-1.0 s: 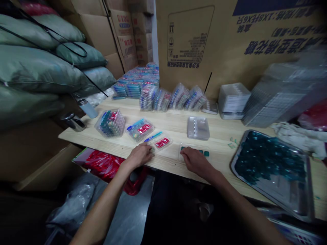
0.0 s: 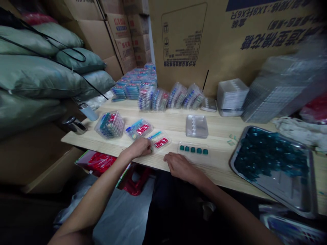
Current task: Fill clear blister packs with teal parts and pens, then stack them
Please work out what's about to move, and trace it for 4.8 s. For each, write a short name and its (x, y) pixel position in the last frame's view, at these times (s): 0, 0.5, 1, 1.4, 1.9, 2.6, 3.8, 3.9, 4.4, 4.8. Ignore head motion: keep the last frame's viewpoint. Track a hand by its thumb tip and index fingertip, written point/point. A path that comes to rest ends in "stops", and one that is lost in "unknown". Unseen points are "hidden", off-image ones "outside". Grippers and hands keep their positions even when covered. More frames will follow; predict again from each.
blister pack with blue pen and red parts: (158, 142) (154, 138) (154, 138) (154, 138) (158, 139) (159, 139) (158, 140) (158, 140) (160, 139) (166, 140)
small pale green part: hidden (152, 144) (149, 142) (152, 142) (153, 145) hidden (150, 148) (150, 148) (156, 147) (162, 147)
left hand: (148, 149)/(147, 151) (152, 144)/(152, 145) (150, 144)/(149, 140) (150, 142)/(150, 138) (147, 149)/(148, 152) (149, 146)/(149, 147) (146, 146)/(148, 145) (146, 147)/(149, 146) (144, 152)/(151, 149) (169, 158)/(177, 151)
right hand: (169, 162)/(164, 162) (156, 148)/(154, 143) (154, 145)/(151, 143) (157, 144)/(154, 142) (159, 149)/(156, 147) (159, 148)/(156, 146) (157, 148)/(153, 147) (157, 148)/(153, 147) (157, 152)/(151, 152) (202, 149)/(196, 141)

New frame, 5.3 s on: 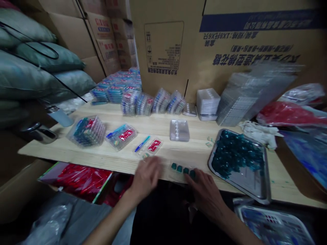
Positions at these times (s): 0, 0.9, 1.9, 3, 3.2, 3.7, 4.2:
blister pack with blue pen and red parts: (149, 146) (157, 151) (127, 128) (110, 130) (113, 130) stops
clear blister lid with five teal parts: (183, 169) (157, 152) (127, 128) (109, 129) (112, 130) stops
short stack of blister trays with pens: (122, 136) (122, 136) (140, 152) (155, 143) (157, 142) (133, 130) (133, 130)
stack of empty whitish trays: (179, 131) (179, 131) (179, 131) (182, 139) (183, 138) (180, 141) (180, 142)
left hand: (156, 169)/(161, 160) (151, 159)/(152, 151) (139, 155)/(132, 144) (120, 138)/(119, 133) (147, 144)/(147, 135) (155, 140)/(156, 136) (176, 141)/(175, 142)
right hand: (195, 188)/(184, 175) (165, 155)/(165, 146) (133, 134)/(125, 133) (175, 148)/(180, 134) (174, 146)/(180, 132) (176, 140)/(177, 129) (176, 144)/(175, 130)

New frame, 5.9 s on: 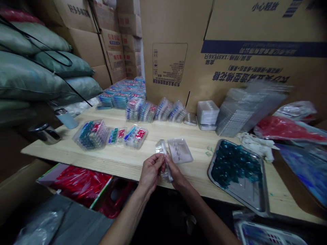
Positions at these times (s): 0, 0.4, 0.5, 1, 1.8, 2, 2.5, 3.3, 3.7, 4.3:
stack of empty whitish trays: (180, 151) (180, 151) (180, 151) (177, 139) (186, 138) stops
stack of clear blister lids: (163, 160) (162, 161) (166, 156) (189, 130) (193, 127) stops
single clear blister lid: hidden (158, 160) (149, 153) (153, 158) (190, 160) (187, 163) stops
small teal part: hidden hidden hidden hidden hidden (242, 166) (220, 157) (206, 161) (201, 166) (190, 153)
left hand: (166, 156)/(166, 159) (154, 153)/(154, 156) (143, 152)/(143, 152) (146, 158)/(148, 158) (198, 162)/(206, 161) (221, 166)/(222, 168) (220, 157)/(221, 156) (205, 162)/(202, 158) (199, 167)/(200, 162) (187, 152)/(191, 154)
right hand: (167, 156)/(158, 165) (162, 157)/(160, 145) (161, 161)/(160, 146) (175, 142)/(177, 133) (234, 166)/(232, 163) (242, 165)/(239, 163) (240, 170)/(234, 160) (203, 164)/(203, 164) (202, 166)/(199, 165) (224, 173)/(222, 169)

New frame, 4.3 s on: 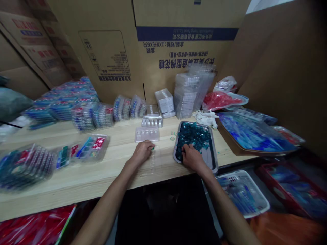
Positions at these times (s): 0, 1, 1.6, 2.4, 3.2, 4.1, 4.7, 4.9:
small teal part: hidden (174, 142) (162, 145) (161, 150) (161, 151) (158, 151) stops
left hand: (151, 147)/(155, 148) (153, 148)/(154, 143) (161, 148)/(159, 143) (159, 152)/(159, 149) (159, 154)/(160, 151) unknown
right hand: (184, 154)/(182, 151) (175, 142)/(172, 139) (162, 150)/(162, 148) (162, 154)/(159, 153) (162, 153)/(161, 152) (186, 157)/(184, 152) (170, 162)/(167, 158) (192, 148)/(190, 143)

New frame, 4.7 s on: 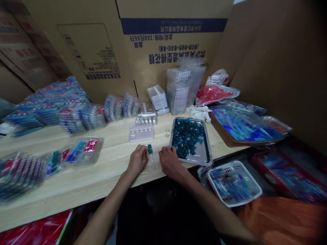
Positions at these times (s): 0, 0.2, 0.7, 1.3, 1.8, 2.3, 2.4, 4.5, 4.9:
small teal part: hidden hidden hidden (174, 139) (158, 141) (155, 144) (155, 144) (144, 156) (147, 154)
left hand: (145, 152)/(150, 150) (144, 159)/(153, 151) (143, 156)/(148, 150) (169, 142)/(170, 143) (161, 144)/(161, 145) (160, 145)/(161, 145) (160, 144)/(161, 146) (144, 157)/(150, 158) (147, 155)/(151, 154)
right hand: (165, 160)/(162, 156) (186, 145)/(184, 140) (188, 139)/(187, 139) (172, 145)/(167, 135) (163, 145)/(161, 143) (162, 146)/(160, 145) (163, 147)/(160, 145) (186, 148)/(185, 145) (184, 147)/(182, 142)

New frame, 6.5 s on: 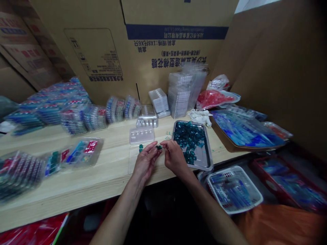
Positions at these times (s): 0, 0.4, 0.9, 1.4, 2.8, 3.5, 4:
small teal part: (159, 147) (153, 148) (150, 154) (141, 159) stops
small teal part: hidden hidden hidden hidden (178, 134) (161, 144) (143, 165)
left hand: (159, 149)/(156, 143) (156, 152)/(154, 146) (150, 153)/(150, 149) (140, 159)/(143, 158) (174, 144)/(171, 142) (161, 146)/(158, 142) (142, 167)/(146, 167)
right hand: (166, 150)/(160, 147) (163, 156)/(153, 149) (156, 156)/(148, 155) (183, 153)/(183, 151) (181, 133)/(176, 131) (167, 156)/(159, 146) (160, 159)/(153, 158)

